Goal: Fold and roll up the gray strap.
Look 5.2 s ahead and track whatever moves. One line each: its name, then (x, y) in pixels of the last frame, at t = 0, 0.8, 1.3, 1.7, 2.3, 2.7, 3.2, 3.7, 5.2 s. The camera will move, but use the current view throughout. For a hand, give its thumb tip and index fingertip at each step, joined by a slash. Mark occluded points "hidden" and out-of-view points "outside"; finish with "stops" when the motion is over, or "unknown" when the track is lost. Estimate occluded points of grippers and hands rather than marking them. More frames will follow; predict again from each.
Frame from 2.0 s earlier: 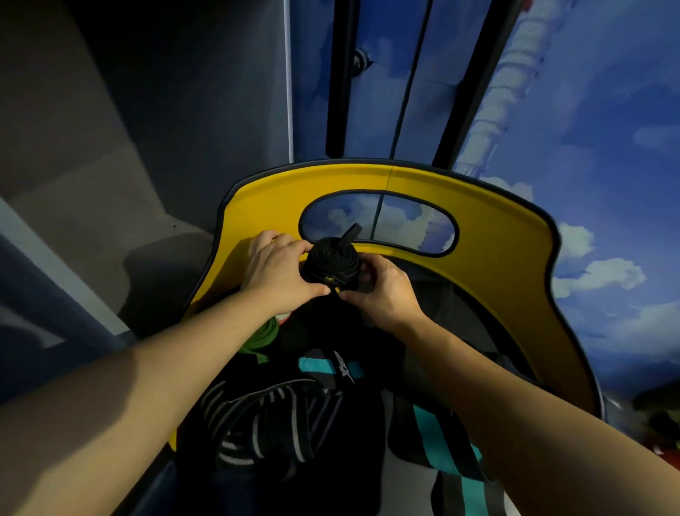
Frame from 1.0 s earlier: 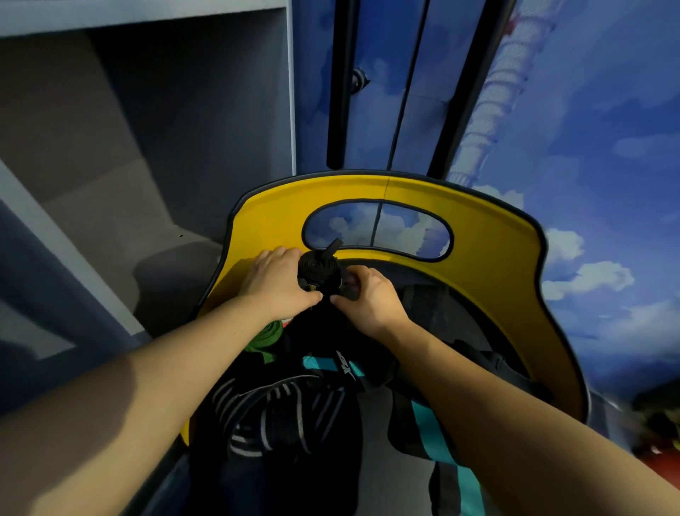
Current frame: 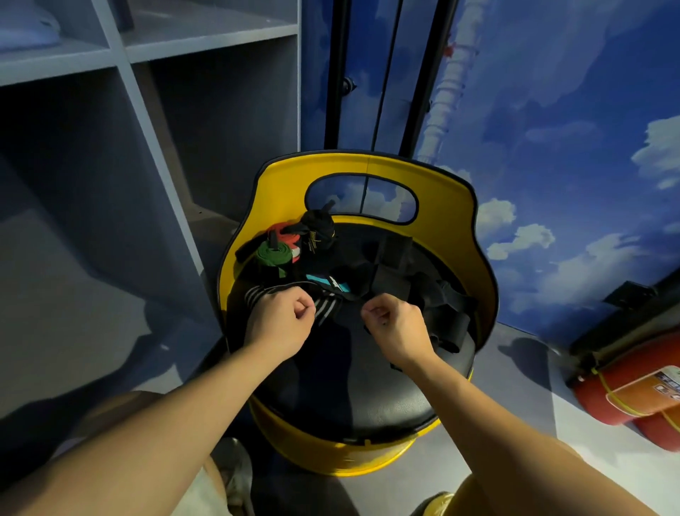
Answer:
gray-striped wrist strap: (317, 306) (291, 297) (326, 295) (357, 260) (374, 227) (355, 203) (360, 213) (360, 195) (337, 229)
black strap with teal stripe: (329, 283) (329, 283) (329, 283) (329, 283) (329, 283) (329, 283) (329, 283) (329, 283) (375, 302)
left hand: (309, 306)/(312, 310) (289, 309)/(285, 300) (321, 305)/(314, 291) (347, 255)/(338, 245) (349, 238)/(353, 229) (281, 196)/(284, 191) (318, 233)/(325, 223) (349, 171)/(340, 166) (351, 187)/(344, 191)
right hand: (366, 314)/(363, 314) (302, 313)/(313, 303) (333, 288)/(336, 281) (374, 233)/(366, 230) (405, 187)/(399, 185) (420, 193)/(414, 188) (389, 152)/(383, 150) (397, 121)/(379, 139) (384, 228)/(376, 206)

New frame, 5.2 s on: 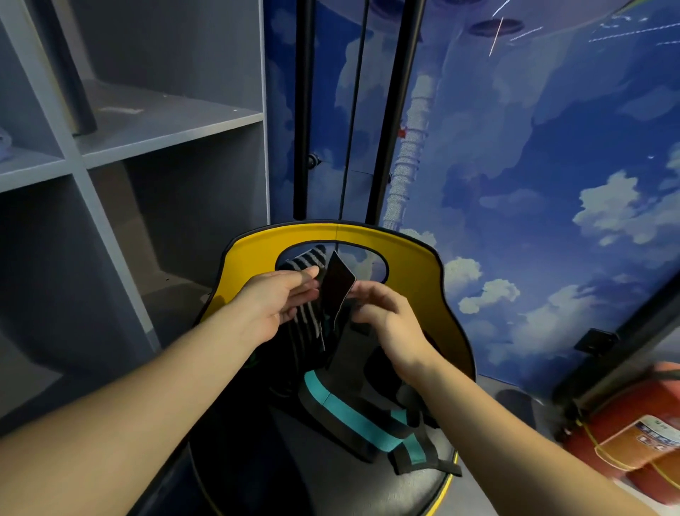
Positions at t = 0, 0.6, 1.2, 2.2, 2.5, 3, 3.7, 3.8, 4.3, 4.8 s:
gray-striped wrist strap: (305, 314) (300, 318) (299, 326) (310, 334) (305, 319) (327, 311) (324, 252) (331, 241) (343, 265) (389, 315)
black strap with teal stripe: (345, 410) (345, 409) (348, 412) (364, 431) stops
left hand: (317, 271)/(310, 275) (316, 269)/(311, 273) (306, 267)/(305, 269) (326, 246)/(326, 251) (330, 232)/(335, 247) (325, 234)/(335, 255) (303, 123)/(319, 119) (327, 126)/(341, 107) (335, 102)/(353, 84) (335, 50)/(360, 86)
right hand: (352, 316)/(342, 293) (356, 292)/(354, 301) (380, 293)/(383, 309) (314, 265)/(319, 251) (296, 248)/(320, 226) (328, 225)/(329, 208) (386, 117)/(365, 122) (387, 112)/(357, 122) (407, 12)/(400, 38) (457, 29)/(454, 76)

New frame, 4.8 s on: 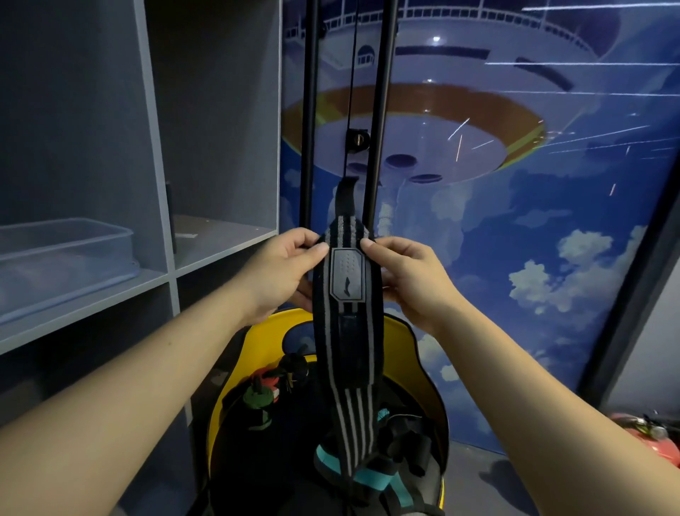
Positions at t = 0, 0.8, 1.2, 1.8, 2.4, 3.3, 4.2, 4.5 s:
gray-striped wrist strap: (348, 340) (323, 421) (314, 432) (314, 451) (310, 437) (323, 424) (322, 433) (321, 433)
black strap with teal stripe: (370, 477) (370, 477) (370, 477) (361, 470) (359, 462) (354, 430) stops
plain black strap: (410, 442) (410, 442) (410, 442) (410, 442) (410, 442) (410, 442) (362, 386) (366, 385)
left hand: (324, 245)/(334, 254) (315, 352)/(313, 346) (312, 368)/(303, 367) (314, 393)/(311, 392) (305, 382)/(306, 380) (340, 359)/(330, 338) (335, 360)/(333, 363) (336, 365)/(334, 367)
right hand: (362, 242)/(362, 256) (336, 355)/(333, 359) (340, 367)/(336, 376) (379, 423)/(381, 432) (365, 396)/(366, 396) (358, 380)/(350, 359) (366, 378)/(377, 371) (378, 361)/(393, 344)

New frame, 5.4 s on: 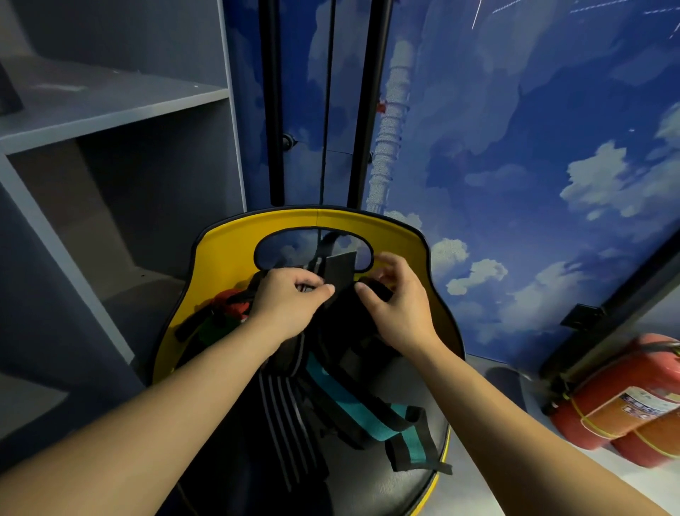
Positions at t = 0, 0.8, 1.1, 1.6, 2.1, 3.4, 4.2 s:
gray-striped wrist strap: (283, 383) (276, 370) (272, 368) (274, 369) (277, 416) (222, 441) (194, 491)
black strap with teal stripe: (347, 402) (339, 391) (337, 391) (338, 388) (358, 434) (286, 290) (286, 306)
plain black strap: (363, 314) (363, 317) (369, 294) (390, 324) stops
left hand: (332, 281)/(328, 283) (284, 263)/(283, 264) (277, 259)/(272, 258) (288, 250)/(284, 252) (299, 214)/(292, 218) outside outside
right hand: (356, 284)/(370, 257) (370, 303)/(382, 298) (382, 281)/(391, 273) (300, 293)/(313, 285) (292, 303)/(330, 268) outside outside

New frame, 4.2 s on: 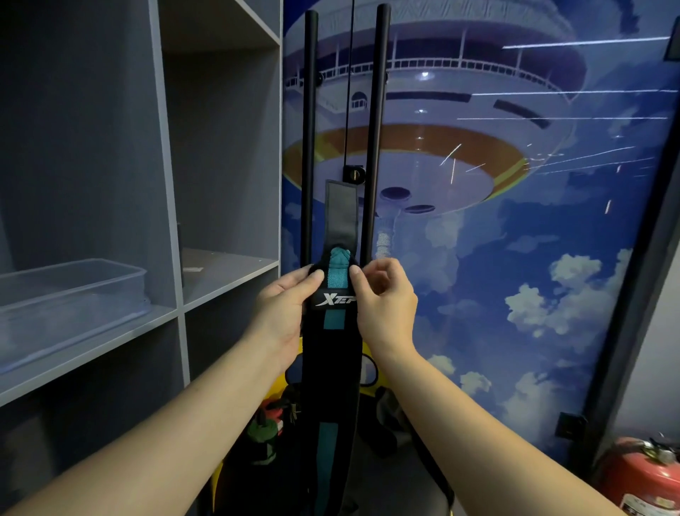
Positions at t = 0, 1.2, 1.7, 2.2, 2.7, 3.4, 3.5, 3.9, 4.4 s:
gray-striped wrist strap: (306, 426) (337, 368) (339, 413) (343, 430) (331, 478) (327, 461) (326, 463) (321, 461) (322, 473)
black strap with teal stripe: (333, 367) (353, 211) (352, 237) (348, 275) (334, 343) (327, 355) (324, 359) (325, 359) outside
left hand: (321, 277)/(326, 267) (327, 264)/(333, 260) (332, 277)/(335, 280) (334, 312)/(337, 315) (322, 379)/(317, 377) (318, 390)/(312, 386) (316, 393)/(310, 389) (317, 386)/(310, 379) (306, 420)/(309, 413)
right hand: (355, 265)/(362, 269) (365, 265)/(358, 259) (365, 278)/(365, 276) (363, 307)/(361, 309) (346, 372)/(347, 373) (339, 380)/(340, 383) (340, 385)/(337, 384) (336, 395)/(338, 382) (346, 413)/(347, 399)

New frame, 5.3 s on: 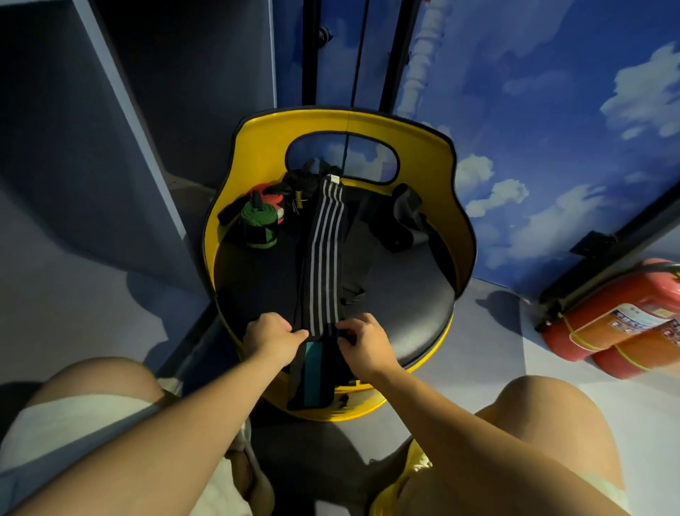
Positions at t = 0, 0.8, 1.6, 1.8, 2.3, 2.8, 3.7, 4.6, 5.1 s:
gray-striped wrist strap: (322, 261) (324, 260) (324, 262) (329, 250) stops
black strap with teal stripe: (313, 370) (325, 373) (331, 362) (335, 336) (333, 334) (332, 332) (332, 326) (332, 320) (331, 316)
left hand: (303, 328)/(288, 324) (312, 335)/(306, 335) (310, 337)/(305, 328) (303, 344)/(310, 332) (324, 340)/(315, 337) (323, 340)/(308, 337) (323, 335)/(327, 321) (324, 330)/(323, 312) (319, 311)/(315, 309)
right hand: (343, 335)/(338, 322) (339, 342)/(333, 331) (340, 365)/(335, 348) (340, 339)/(350, 350) (336, 330)/(356, 340) (340, 355)/(347, 339) (346, 341)/(348, 330) (347, 335)/(348, 316) (346, 309)/(347, 306)

